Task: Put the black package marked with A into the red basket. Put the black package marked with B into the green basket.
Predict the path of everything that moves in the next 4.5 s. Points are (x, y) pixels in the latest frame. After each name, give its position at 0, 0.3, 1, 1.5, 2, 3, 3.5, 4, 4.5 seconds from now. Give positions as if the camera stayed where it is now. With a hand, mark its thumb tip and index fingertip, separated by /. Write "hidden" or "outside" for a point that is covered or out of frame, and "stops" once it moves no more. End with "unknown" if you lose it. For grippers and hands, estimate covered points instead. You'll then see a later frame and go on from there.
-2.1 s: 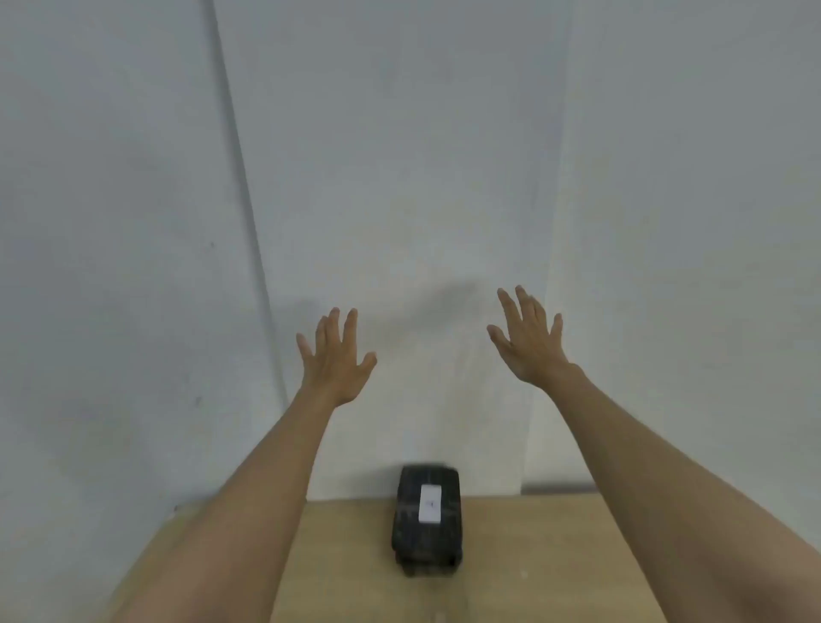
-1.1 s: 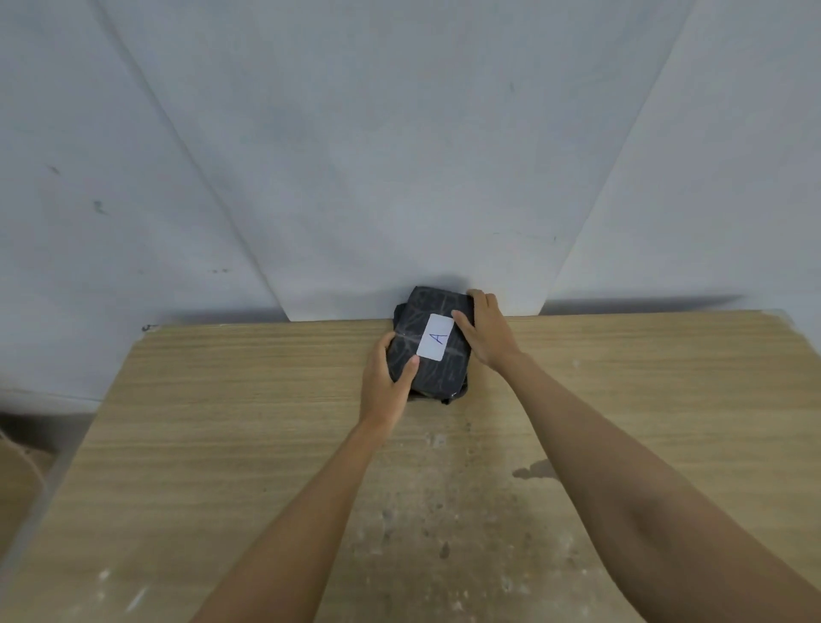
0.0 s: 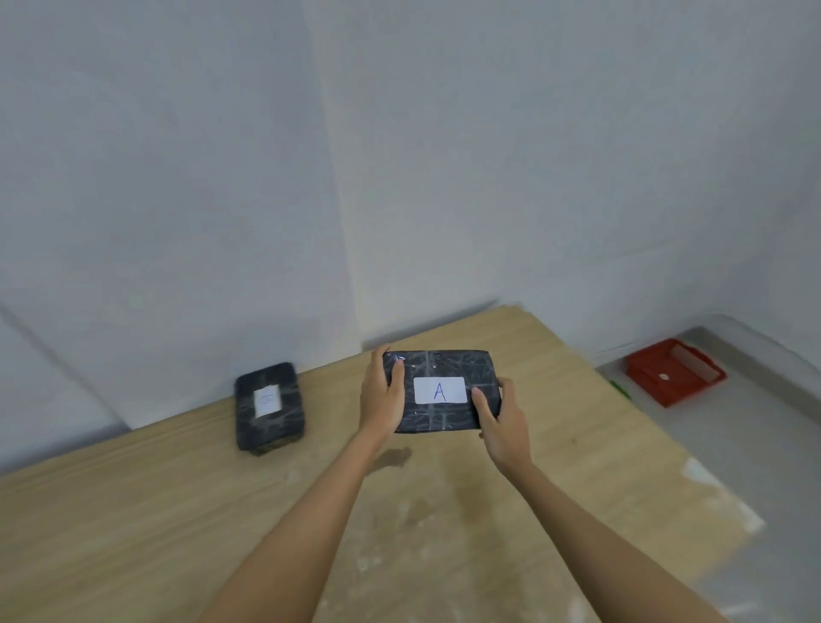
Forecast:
black package labeled A: (441, 390) (654, 376) outside outside (809, 244) (673, 362) (666, 363) (709, 334) (709, 334)
left hand: (407, 360)/(399, 346) (592, 348)/(580, 335) (775, 280)/(759, 273) (792, 241)/(766, 235) (783, 250)/(756, 249) (666, 370)/(656, 368) (664, 371)/(647, 366) (703, 315)/(682, 305) (755, 228)/(734, 210)
right hand: (483, 390)/(492, 385) (678, 377)/(682, 373) outside outside (820, 242)/(816, 247) (684, 364)/(681, 364) (679, 367)/(672, 362) (731, 303)/(721, 292) (777, 210)/(758, 196)

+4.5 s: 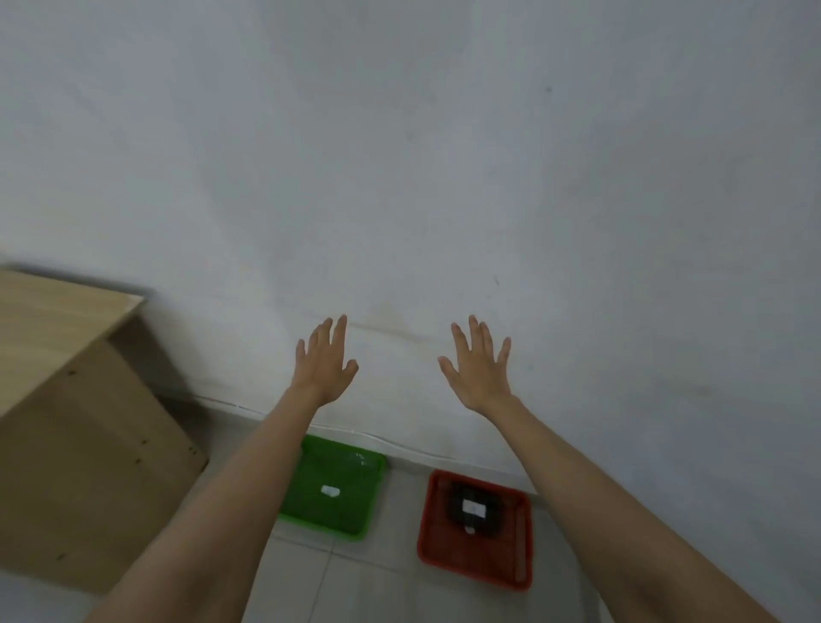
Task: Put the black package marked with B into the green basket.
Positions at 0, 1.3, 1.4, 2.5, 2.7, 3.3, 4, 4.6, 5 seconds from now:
left hand: (354, 357)/(339, 313) outside outside outside outside outside outside outside outside
right hand: (445, 357)/(461, 325) outside outside outside outside outside outside outside outside

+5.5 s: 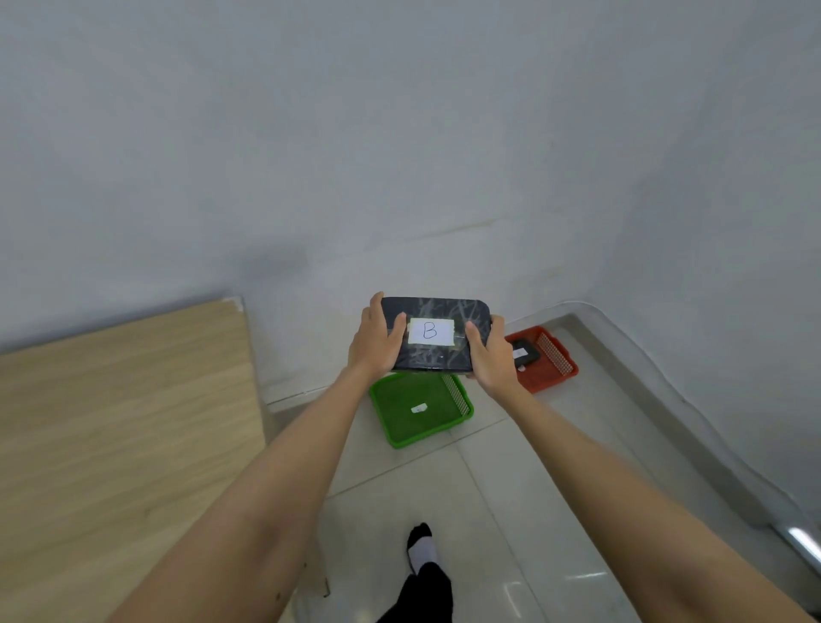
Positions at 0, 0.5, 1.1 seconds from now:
black package labeled B: (434, 334) (447, 296) (433, 351)
left hand: (403, 309)/(382, 290) (426, 288)/(399, 279) (421, 355)/(408, 352)
right hand: (468, 319)/(480, 322) (472, 280)/(479, 286) (452, 347)/(453, 345)

